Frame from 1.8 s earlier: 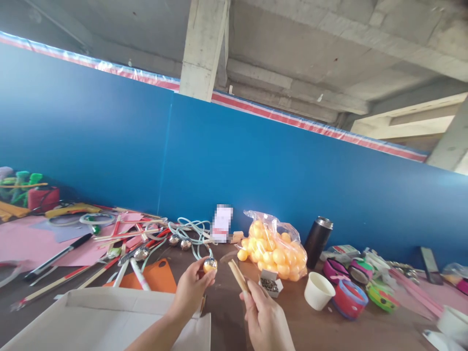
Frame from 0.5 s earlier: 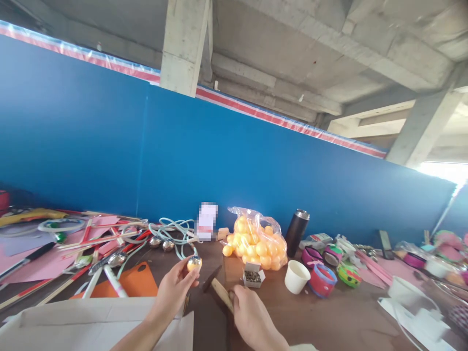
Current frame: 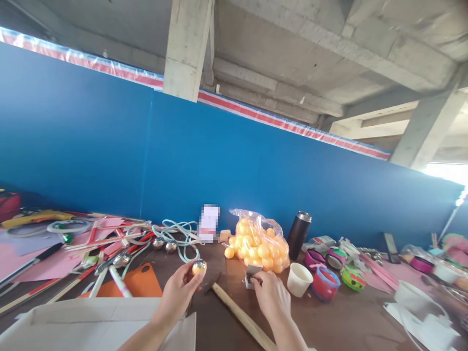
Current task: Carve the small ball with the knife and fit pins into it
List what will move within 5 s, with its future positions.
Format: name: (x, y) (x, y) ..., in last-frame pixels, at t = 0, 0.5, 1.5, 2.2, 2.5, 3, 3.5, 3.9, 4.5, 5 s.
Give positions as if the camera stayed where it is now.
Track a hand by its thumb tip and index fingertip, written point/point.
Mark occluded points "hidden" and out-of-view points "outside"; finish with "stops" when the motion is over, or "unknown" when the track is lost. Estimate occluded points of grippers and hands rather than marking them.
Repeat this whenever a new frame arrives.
right hand: (258, 278)/(256, 281) (258, 277)/(255, 282) (255, 275)/(254, 279) (258, 275)/(255, 279) (263, 274)/(259, 274) (259, 269)/(255, 271) (255, 275)/(253, 279) (256, 275)/(254, 277) (259, 269)/(256, 273) (253, 268)/(252, 270)

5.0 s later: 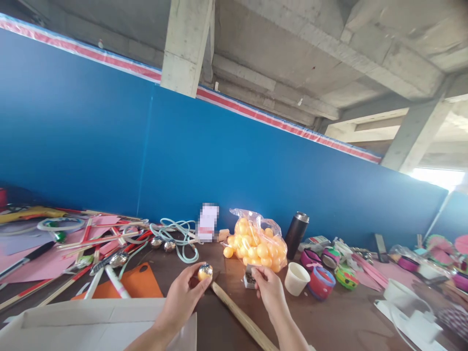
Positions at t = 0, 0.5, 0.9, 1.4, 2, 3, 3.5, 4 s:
small orange ball studded with silver pins: (205, 273) (216, 282) stops
left hand: (209, 275)/(207, 264) (220, 285)/(222, 276) (218, 283)/(223, 277) (218, 282)/(222, 271) (218, 284)/(222, 273) (220, 287)/(223, 275) stops
right hand: (253, 267)/(251, 270) (230, 276)/(232, 284) (232, 279)/(235, 286) (228, 280)/(225, 288) (226, 282)/(224, 288) (226, 282)/(226, 290) stops

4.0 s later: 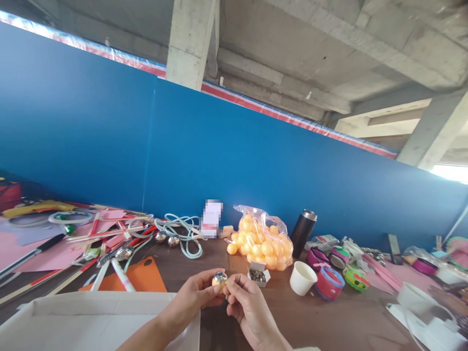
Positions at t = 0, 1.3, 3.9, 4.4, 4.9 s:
small orange ball studded with silver pins: (219, 282) (220, 280) (209, 274) (207, 274) (204, 265)
left hand: (223, 284)/(227, 273) (220, 291)/(225, 265) (211, 276)/(215, 262) (211, 277)/(215, 264) (205, 266)/(207, 255)

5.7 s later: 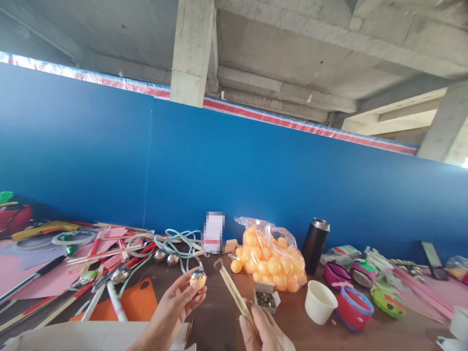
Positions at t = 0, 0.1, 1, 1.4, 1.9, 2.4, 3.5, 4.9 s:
small orange ball studded with silver pins: (198, 280) (198, 282) (200, 281) (200, 284) (200, 287) (198, 288) (193, 290) (199, 290)
left hand: (199, 282)/(199, 267) (201, 283)/(200, 268) (200, 285)/(202, 268) (198, 287)/(202, 269) (194, 285)/(202, 281) (196, 284)/(202, 277) (193, 279)/(204, 285) (197, 282)/(203, 278)

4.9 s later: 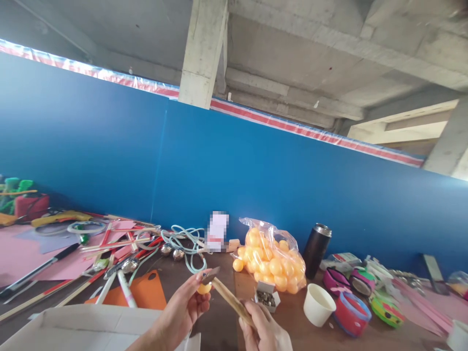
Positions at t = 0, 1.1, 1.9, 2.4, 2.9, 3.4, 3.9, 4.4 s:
small hammer with wooden handle: (233, 301) (229, 303) (228, 307) (237, 302) (236, 316) (232, 316) stops
right hand: (245, 318)/(242, 301) (246, 317)/(243, 300) (245, 319)/(241, 303) (254, 316)/(249, 298) (255, 333)/(246, 321) (260, 304)/(255, 305) (270, 295)/(267, 299) (270, 294)/(266, 299)

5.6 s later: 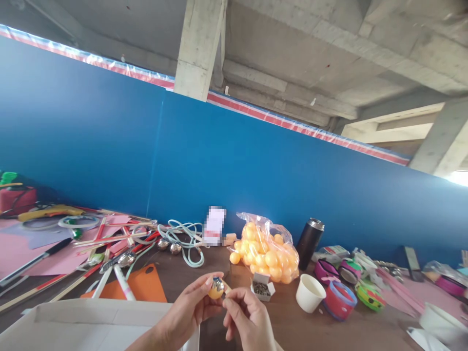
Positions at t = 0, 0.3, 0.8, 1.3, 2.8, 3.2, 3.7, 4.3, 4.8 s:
left hand: (211, 280)/(222, 274) (215, 282)/(224, 277) (217, 284)/(224, 279) (219, 288)/(224, 279) (220, 289)/(224, 280) stops

